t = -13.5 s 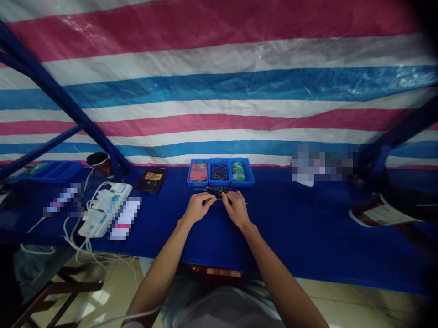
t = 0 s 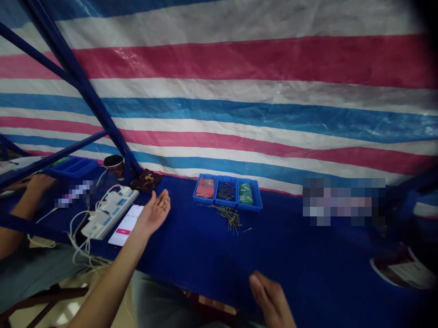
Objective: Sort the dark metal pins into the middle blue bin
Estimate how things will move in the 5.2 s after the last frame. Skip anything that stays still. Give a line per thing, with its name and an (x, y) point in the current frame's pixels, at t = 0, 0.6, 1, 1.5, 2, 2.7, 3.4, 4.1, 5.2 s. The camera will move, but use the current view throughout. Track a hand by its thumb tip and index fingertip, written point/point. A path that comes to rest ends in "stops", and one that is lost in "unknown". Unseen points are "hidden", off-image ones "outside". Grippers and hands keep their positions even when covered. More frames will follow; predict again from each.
left hand: (156, 193)/(165, 191) (227, 215)/(226, 220) (222, 214)/(224, 211) (222, 215)/(223, 215) (222, 216)/(224, 217) stops
right hand: (250, 286)/(247, 286) (252, 229)/(248, 230) (229, 214)/(226, 215) (228, 216)/(222, 214) stops

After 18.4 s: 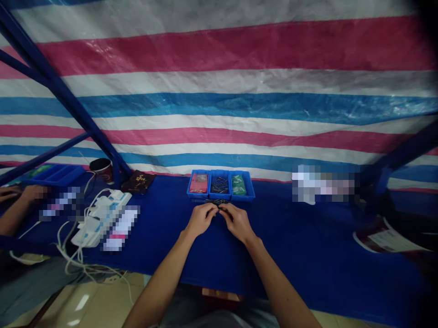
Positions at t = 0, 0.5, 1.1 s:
right hand: (222, 211)/(218, 208) (224, 209)/(222, 214) (225, 207)/(229, 218)

